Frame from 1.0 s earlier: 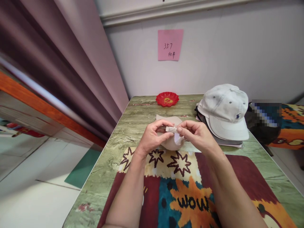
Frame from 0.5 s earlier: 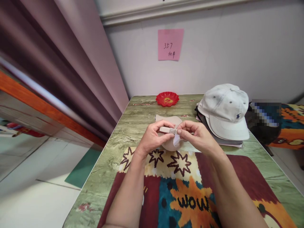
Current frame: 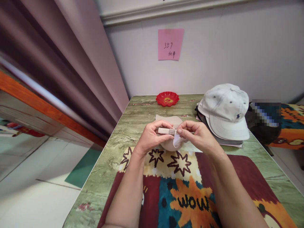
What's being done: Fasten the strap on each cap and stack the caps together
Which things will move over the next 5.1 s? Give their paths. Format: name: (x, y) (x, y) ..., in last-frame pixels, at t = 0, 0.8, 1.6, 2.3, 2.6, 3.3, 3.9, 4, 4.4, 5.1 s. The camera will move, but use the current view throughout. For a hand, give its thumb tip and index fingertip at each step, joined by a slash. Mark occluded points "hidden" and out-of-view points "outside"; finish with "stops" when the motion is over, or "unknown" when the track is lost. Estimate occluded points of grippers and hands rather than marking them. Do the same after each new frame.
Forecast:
beige baseball cap: (171, 134) (169, 134) (170, 135) (169, 136) (169, 136) (170, 136) (172, 137) (173, 136) (176, 140) (168, 138)
left hand: (176, 137)/(172, 131) (168, 132)/(164, 133) (162, 132)/(160, 134) (158, 134)/(155, 136) (158, 134)/(155, 136) (158, 135)/(157, 133) (154, 127)/(155, 122) (148, 124)/(150, 117) (153, 119)/(161, 118) (142, 119)/(154, 115)
right hand: (176, 131)/(178, 135) (184, 125)/(179, 128) (180, 131)/(183, 139) (178, 134)/(180, 139) (178, 134)/(181, 139) (184, 147)/(179, 134) (189, 130)/(186, 128) (195, 128)/(191, 124) (194, 117)/(191, 115) (190, 128)/(181, 127)

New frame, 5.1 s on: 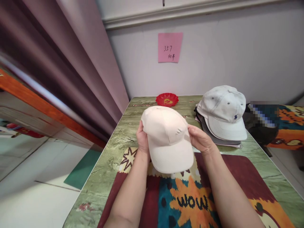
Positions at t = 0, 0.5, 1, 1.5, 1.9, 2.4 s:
beige baseball cap: (168, 138) (167, 121) (223, 103) (224, 108) (224, 108) (230, 113)
stack of white and gray caps: (222, 116) (222, 116) (222, 116) (222, 116) (222, 116) (226, 137)
left hand: (142, 120)/(154, 116) (140, 120)/(149, 118) (174, 163)/(176, 165) (174, 160)/(175, 163) stops
right hand: (188, 129)/(180, 127) (192, 122)/(191, 120) (245, 111)/(249, 110) (250, 128)/(250, 132) (233, 143)/(234, 143) (239, 146)/(238, 144)

